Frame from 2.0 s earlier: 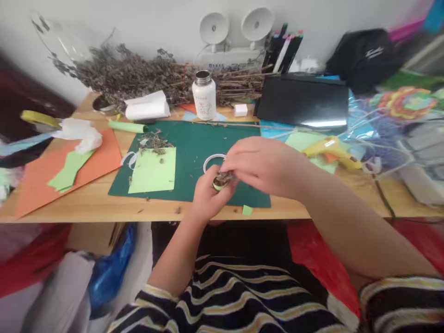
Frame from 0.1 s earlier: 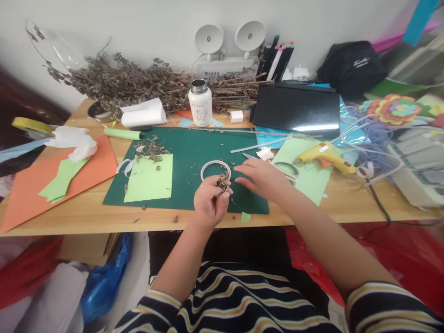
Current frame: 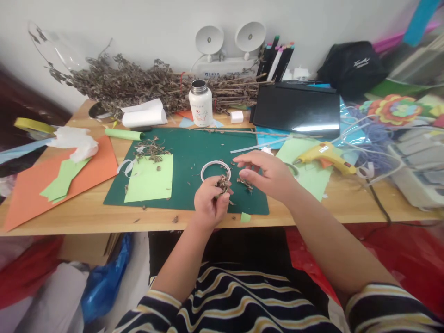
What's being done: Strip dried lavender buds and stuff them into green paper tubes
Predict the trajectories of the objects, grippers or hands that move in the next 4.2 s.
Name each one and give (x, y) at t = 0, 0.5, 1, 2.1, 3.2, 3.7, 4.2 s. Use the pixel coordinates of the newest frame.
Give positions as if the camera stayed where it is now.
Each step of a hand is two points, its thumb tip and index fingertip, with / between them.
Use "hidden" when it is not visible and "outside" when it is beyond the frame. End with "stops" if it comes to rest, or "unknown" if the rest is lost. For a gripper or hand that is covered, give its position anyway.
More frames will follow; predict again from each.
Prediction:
green paper tube: (223, 189) (219, 194) (222, 194) (217, 194) (218, 222) (214, 218) (220, 221)
translucent hot glue stick: (258, 146) (258, 146) (258, 146) (258, 146) (260, 146) (301, 91) hidden
left hand: (226, 195)/(224, 194) (228, 200)/(220, 189) (233, 203)/(227, 184) (217, 189)/(215, 200) (223, 224)/(224, 223) (235, 216)/(223, 216) (238, 213)/(229, 223)
right hand: (235, 174)/(230, 165) (228, 186)/(224, 194) (232, 198)/(229, 197) (247, 163)/(244, 163) (262, 144)/(258, 138) (303, 67)/(300, 89) unknown

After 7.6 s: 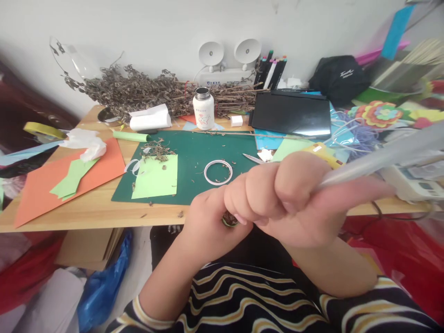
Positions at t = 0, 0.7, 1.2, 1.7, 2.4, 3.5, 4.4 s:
green paper tube: (229, 220) (224, 220) (221, 221) (225, 223) (227, 232) (220, 222) (193, 190)
translucent hot glue stick: (326, 180) (318, 212) (289, 144) (278, 176) (305, 187) hidden (249, 151)
left hand: (240, 208)/(236, 222) (244, 215)/(238, 218) (227, 215)/(232, 215) (231, 216)/(230, 220) (234, 232)/(236, 233) (237, 226)/(227, 226) (165, 162)/(172, 175)

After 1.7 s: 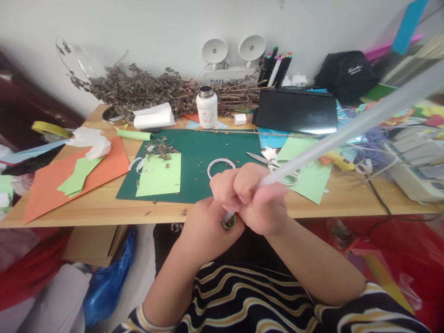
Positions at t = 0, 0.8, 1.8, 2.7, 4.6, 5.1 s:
green paper tube: (228, 221) (230, 230) (224, 219) (196, 188) hidden (201, 166)
translucent hot glue stick: (284, 172) (315, 184) hidden (252, 147) stops
dried lavender sprig: (252, 178) (252, 178) (252, 178) (252, 178) (213, 140) (209, 142)
left hand: (234, 213)/(234, 218) (237, 230)/(240, 230) (242, 223)/(231, 224) (168, 160)/(175, 173) unknown
right hand: (277, 189)/(252, 208) (387, 166)/(288, 207) unknown

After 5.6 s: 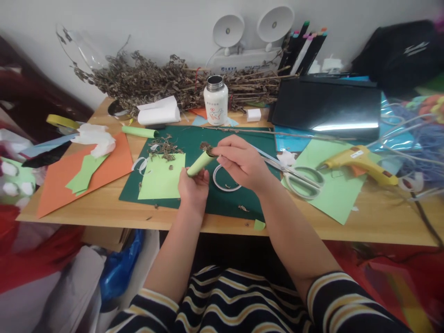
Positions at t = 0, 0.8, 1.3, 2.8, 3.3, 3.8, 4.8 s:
green paper tube: (199, 164) (188, 166) (185, 167) (189, 175) (185, 172) (168, 158) (189, 164)
dried lavender sprig: (207, 148) (201, 160) (196, 163) hidden hidden hidden hidden
left hand: (185, 167)/(192, 164) (169, 169)/(175, 168) (169, 171)/(175, 169) (177, 166)/(179, 169) (177, 165)/(179, 167) (174, 170)/(178, 168) unknown
right hand: (219, 158)/(208, 158) (228, 146)/(240, 158) (209, 167)/(212, 170) (207, 172)/(204, 176) (209, 175)/(198, 173) (248, 161)/(239, 156) (206, 171)/(209, 177)

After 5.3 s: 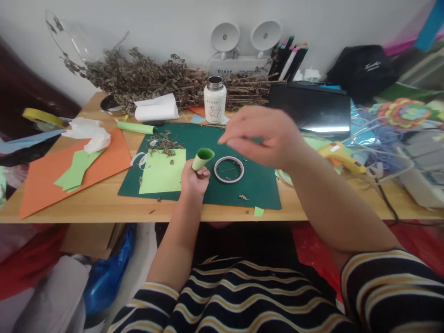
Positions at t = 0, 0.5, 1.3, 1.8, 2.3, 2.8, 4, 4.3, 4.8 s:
green paper tube: (202, 159) (197, 157) (190, 152) (189, 148) (185, 149) (216, 152) (209, 163) stops
white tape ring: (229, 169) (229, 169) (221, 163) (193, 137) stops
left hand: (197, 160)/(194, 162) (195, 159)/(193, 162) (183, 159)/(185, 159) (178, 161)/(178, 162) (175, 161)/(177, 163) (193, 153)/(198, 158) (178, 155)/(179, 158) (216, 145)/(217, 146) (222, 155)/(208, 146)
right hand: (229, 138)/(221, 144) (247, 160)/(245, 161) (234, 167)/(233, 170) (221, 164)/(219, 162) (205, 134)/(201, 135) (214, 171)/(203, 152) (216, 179)/(215, 174) stops

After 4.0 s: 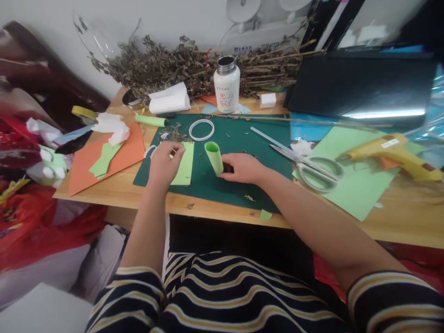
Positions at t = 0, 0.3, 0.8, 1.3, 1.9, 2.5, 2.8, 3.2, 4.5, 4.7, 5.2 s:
green paper tube: (215, 158) (215, 158) (213, 156) (211, 165) (218, 181) (230, 181) (228, 183) (232, 180) stops
small dried lavender piece: (250, 198) (250, 198) (250, 198) (250, 198) (250, 198) (250, 198) (252, 199) (242, 175) hidden hidden hidden
left hand: (182, 149)/(184, 152) (210, 142)/(212, 143) (222, 152)/(207, 142) (233, 168)/(223, 173) (236, 185)/(230, 183) stops
right hand: (222, 175)/(221, 170) (221, 175)/(223, 171) (220, 175)/(220, 170) (256, 156)/(255, 153) (257, 156)/(256, 153) (256, 186)/(249, 188) (254, 199)/(251, 198) (239, 168)/(236, 170) (242, 152)/(245, 143) (252, 168)/(260, 155) (245, 157)/(246, 157)

